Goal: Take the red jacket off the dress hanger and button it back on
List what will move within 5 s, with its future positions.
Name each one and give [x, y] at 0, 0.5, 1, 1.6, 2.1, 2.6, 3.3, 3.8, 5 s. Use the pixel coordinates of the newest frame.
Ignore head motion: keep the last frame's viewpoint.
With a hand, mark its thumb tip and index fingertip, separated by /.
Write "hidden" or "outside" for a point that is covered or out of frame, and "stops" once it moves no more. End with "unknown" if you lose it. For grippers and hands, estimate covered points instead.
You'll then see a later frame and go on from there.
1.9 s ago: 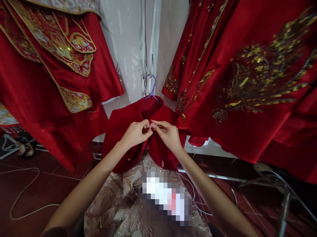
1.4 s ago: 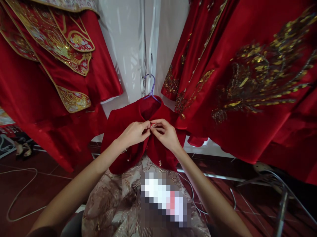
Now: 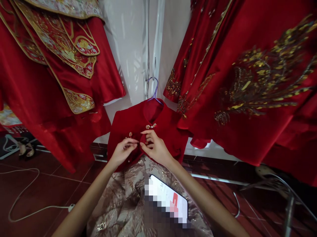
left hand: [138, 147]/[137, 144] [132, 142]/[129, 137] [133, 143]/[131, 137] [134, 139]/[133, 137] [132, 139]/[133, 137] [133, 141]/[132, 138] [132, 167]/[133, 161] [138, 165]/[140, 161] [138, 162]/[138, 161]
right hand: [142, 145]/[142, 134] [133, 141]/[137, 135] [137, 139]/[136, 134] [137, 141]/[135, 135] [137, 140]/[135, 135] [136, 139]/[134, 136] [153, 156]/[150, 155] [146, 162]/[149, 162] [140, 159]/[141, 159]

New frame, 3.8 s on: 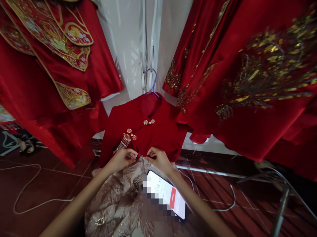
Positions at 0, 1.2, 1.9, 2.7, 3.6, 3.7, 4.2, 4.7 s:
left hand: [136, 161]/[138, 157] [136, 158]/[136, 157] [133, 156]/[135, 158] [136, 157]/[135, 155] [130, 135]/[131, 135] [131, 135]/[131, 135] [134, 134]/[131, 134] [149, 125]/[150, 121]
right hand: [145, 158]/[147, 158] [138, 155]/[139, 155] [138, 155]/[138, 156] [152, 173]/[148, 163] [153, 170]/[149, 161] [153, 170]/[150, 161] [154, 170]/[150, 161] [156, 169]/[151, 161]

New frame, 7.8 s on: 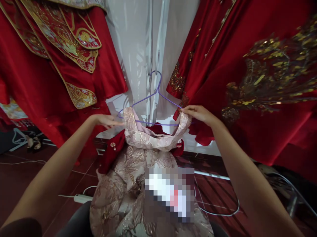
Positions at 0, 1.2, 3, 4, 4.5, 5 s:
red jacket with pearl clasps: [115, 146] [115, 146] [115, 146] [113, 147] [116, 134] [132, 131]
left hand: [121, 126]/[121, 123] [156, 131]/[153, 133] [117, 117]/[119, 122] [113, 144]/[110, 145] [133, 94]/[130, 97] [141, 106]/[139, 108]
right hand: [182, 111]/[181, 114] [187, 117]/[186, 118] [187, 104]/[185, 107] [185, 106]/[185, 110] [179, 110]/[179, 114] [169, 106]/[176, 109]

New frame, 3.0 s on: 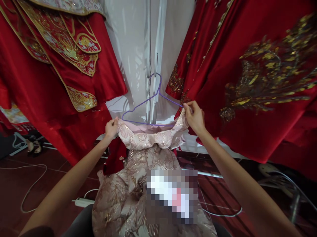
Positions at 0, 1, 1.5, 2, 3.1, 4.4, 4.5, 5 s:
red jacket with pearl clasps: [117, 155] [115, 149] [119, 135] [135, 132] [145, 128] [148, 135] stops
champagne brocade dress: [143, 181] [143, 181] [145, 179] [141, 191] stops
left hand: [118, 119]/[120, 124] [114, 146]/[111, 147] [134, 97]/[131, 99] [142, 108]/[140, 110] [140, 113]/[139, 112] [148, 129]/[145, 127] [148, 129]/[146, 128] [151, 130]/[151, 129]
right hand: [186, 105]/[185, 108] [184, 107]/[184, 111] [179, 111]/[179, 115] [169, 107]/[176, 110] [183, 120]/[187, 114] [153, 129]/[153, 124] stops

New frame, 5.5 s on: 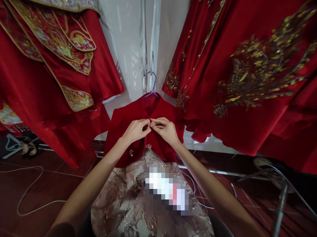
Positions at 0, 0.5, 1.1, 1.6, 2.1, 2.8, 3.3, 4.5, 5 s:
left hand: [149, 128]/[150, 129] [146, 131]/[152, 129] [132, 140]/[130, 135] [129, 136]/[130, 131] [131, 134]/[132, 130] [129, 151]/[132, 145] [130, 154]/[133, 155] [133, 157]/[132, 158] [131, 154]/[132, 155]
right hand: [153, 126]/[151, 119] [153, 145]/[152, 126] [171, 135]/[171, 129] [135, 135]/[131, 131] [134, 133]/[132, 130] [145, 142]/[143, 140] [149, 155]/[151, 149] [135, 156]/[135, 154] [136, 154]/[133, 151]

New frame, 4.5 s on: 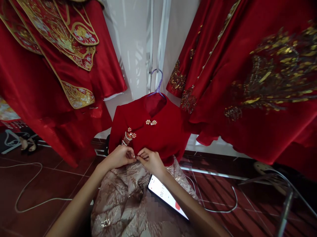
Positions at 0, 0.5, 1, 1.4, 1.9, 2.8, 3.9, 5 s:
red jacket with pearl clasps: [148, 131] [148, 131] [149, 131] [149, 130] [149, 131] [148, 132] [150, 134] [142, 120]
left hand: [136, 160]/[135, 160] [134, 156]/[135, 157] [137, 158]/[137, 154] [137, 156]/[138, 155] [145, 164]/[146, 162] [141, 134]/[139, 137] [155, 122]/[159, 122] unknown
right hand: [139, 158]/[138, 157] [139, 156]/[136, 153] [150, 167]/[147, 154] [148, 171]/[145, 159] [149, 170]/[147, 155] [154, 163]/[154, 158] [160, 115]/[158, 109] [180, 111]/[186, 120]

